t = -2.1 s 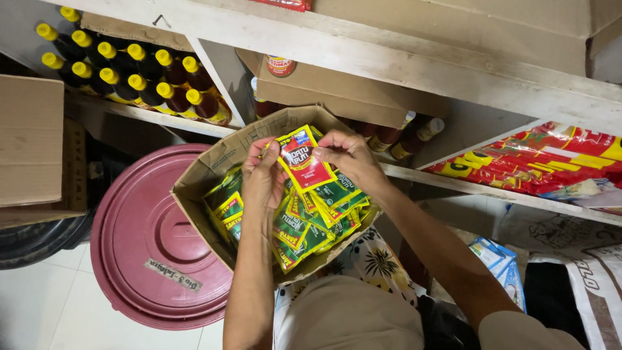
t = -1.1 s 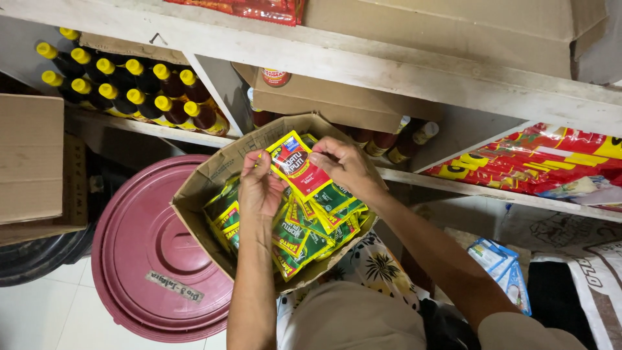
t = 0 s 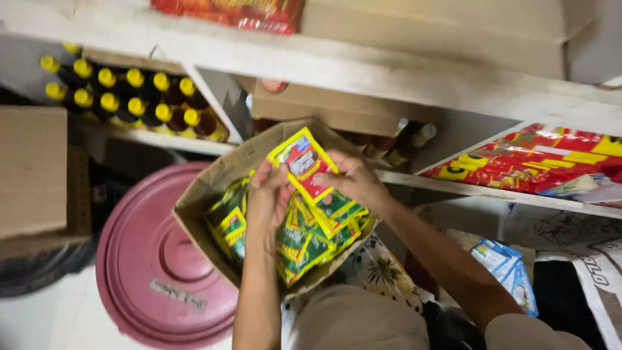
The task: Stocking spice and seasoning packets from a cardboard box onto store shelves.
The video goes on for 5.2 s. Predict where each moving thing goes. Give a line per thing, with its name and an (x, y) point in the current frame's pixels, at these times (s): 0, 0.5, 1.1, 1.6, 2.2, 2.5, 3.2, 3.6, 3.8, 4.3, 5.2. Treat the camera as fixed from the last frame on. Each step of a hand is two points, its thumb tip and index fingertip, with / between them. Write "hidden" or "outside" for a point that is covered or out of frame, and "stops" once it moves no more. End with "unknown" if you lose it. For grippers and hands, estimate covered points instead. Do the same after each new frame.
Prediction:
red Datu Puti soy sauce sachet: (306, 165) (318, 170) (354, 97) (372, 72) outside outside outside outside outside outside hidden
left hand: (278, 167)/(280, 158) (308, 179)/(301, 154) (345, 154)/(324, 108) (352, 128)/(333, 85) outside outside outside outside outside outside (279, 157)/(280, 150)
right hand: (317, 180)/(311, 170) (336, 180)/(330, 166) (393, 103)/(373, 91) (420, 70)/(402, 70) outside outside outside outside outside outside (310, 148)/(301, 137)

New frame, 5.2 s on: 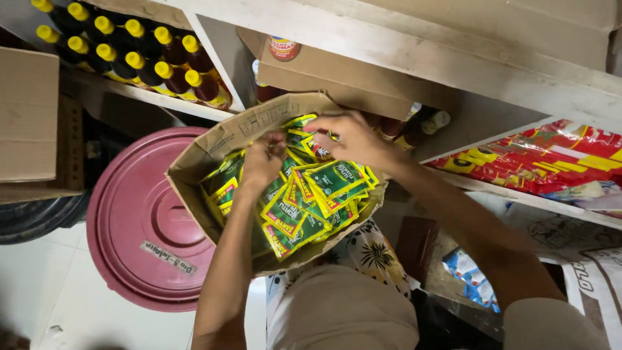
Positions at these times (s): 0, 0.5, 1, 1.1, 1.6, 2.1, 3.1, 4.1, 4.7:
red Datu Puti soy sauce sachet: (319, 148) (313, 151) (305, 154) (293, 145) (291, 137) (290, 137) (293, 142) outside outside
left hand: (281, 148)/(282, 141) (290, 158)/(289, 147) (317, 162)/(304, 136) (304, 150)/(302, 139) (287, 142)/(291, 134) (296, 150)/(294, 135) (301, 157)/(301, 138) outside outside
right hand: (314, 145)/(306, 132) (326, 157)/(316, 142) (319, 151)/(308, 143) (307, 140)/(294, 129) (311, 137)/(312, 129) (313, 138)/(316, 132) (320, 154)/(315, 130) outside outside

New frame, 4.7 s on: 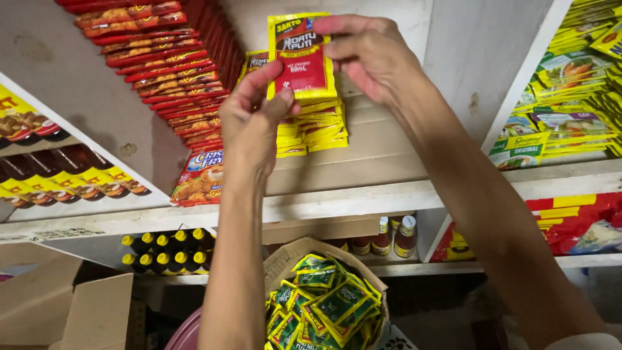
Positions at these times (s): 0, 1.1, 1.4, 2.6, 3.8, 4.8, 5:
red Datu Puti soy sauce sachet: (301, 56) (306, 73) (308, 74) (307, 73) (307, 73) hidden hidden
left hand: (290, 93)/(281, 70) (293, 145)/(287, 99) (300, 149)/(291, 96) (309, 128)/(278, 96) (303, 163)/(261, 132) (273, 260)/(249, 245) (258, 272)/(239, 263)
right hand: (327, 50)/(316, 28) (321, 68)/(321, 46) (321, 62)/(324, 48) (332, 49)/(295, 62) (347, 53)/(332, 54) (344, 186)/(339, 177) (341, 250)/(335, 238)

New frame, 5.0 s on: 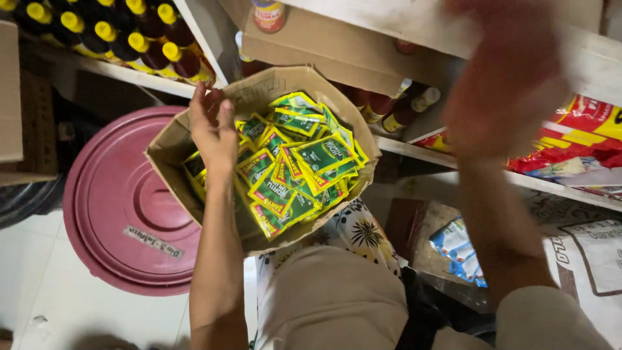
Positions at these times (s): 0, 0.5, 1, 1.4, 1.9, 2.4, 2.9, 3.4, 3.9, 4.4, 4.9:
green Datu Puti vinegar sachet: (294, 122) (294, 122) (305, 134) (312, 133) (289, 147) (276, 127) (275, 128) (284, 134) (295, 141) (308, 128) (313, 121)
green Datu Puti vinegar sachet: (326, 156) (326, 156) (326, 156) (326, 156) (326, 156) (320, 175) (326, 177) (333, 174) stops
left hand: (227, 102)/(199, 81) (295, 157)/(275, 141) (282, 142)/(280, 131) (280, 126)/(293, 123) (275, 127)/(290, 123) (247, 112)/(274, 106) (246, 111)/(268, 94) (255, 115)/(278, 102) (271, 122)/(292, 116) (299, 147)/(306, 133) (290, 150)/(292, 129)
right hand: (385, 103)/(368, 85) (318, 195)/(302, 142) (323, 151)/(321, 146) (324, 127)/(309, 121) (340, 144)/(324, 122) (326, 187)/(310, 154) (331, 190)/(329, 170) (317, 127)/(315, 98) (315, 124)/(313, 124) (316, 131)/(322, 127) (325, 133)/(322, 128)

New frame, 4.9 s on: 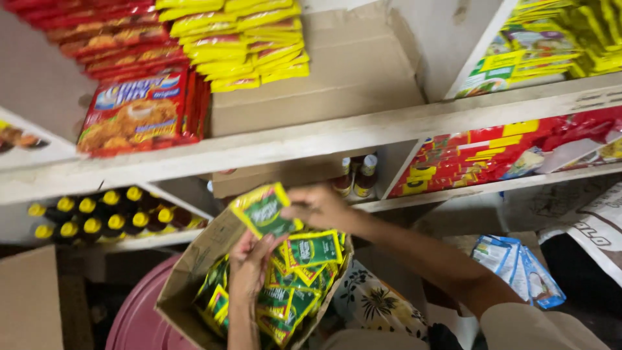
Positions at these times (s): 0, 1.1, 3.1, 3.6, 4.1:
green Datu Puti vinegar sachet: (266, 213) outside hidden hidden hidden
green Datu Puti vinegar sachet: (313, 249) (313, 249) (313, 249) (313, 249) (288, 230)
left hand: (269, 236)/(267, 219) (295, 101)/(290, 64) (254, 169)/(248, 151) (259, 198)/(267, 192) (271, 225)/(272, 223)
right hand: (282, 217)/(281, 213) outside unknown

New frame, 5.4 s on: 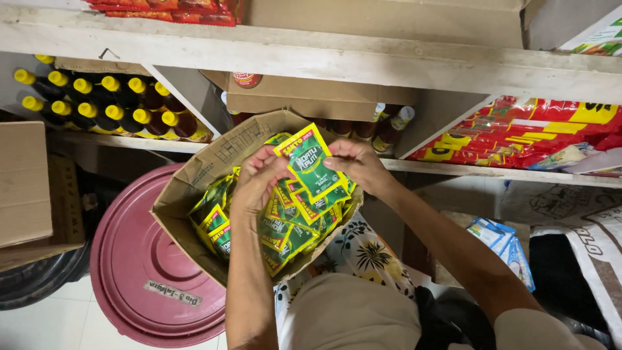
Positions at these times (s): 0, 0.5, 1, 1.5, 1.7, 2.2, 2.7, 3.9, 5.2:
green Datu Puti vinegar sachet: (310, 162) (288, 165) (283, 174) (293, 168) (309, 158) (405, 42) outside outside hidden
left hand: (280, 156)/(283, 154) (272, 152)/(278, 147) (249, 167)/(264, 153) (267, 149)/(281, 147) (286, 156)/(290, 144) (342, 126)/(332, 90) (353, 19)/outside (348, 35)/outside (277, 156)/(286, 159)
right hand: (326, 163)/(322, 159) (311, 178)/(310, 176) (297, 202)/(290, 188) (303, 191)/(288, 171) (320, 164)/(314, 149) (429, 40)/(434, 37) outside (395, 6)/outside (318, 197)/(315, 184)

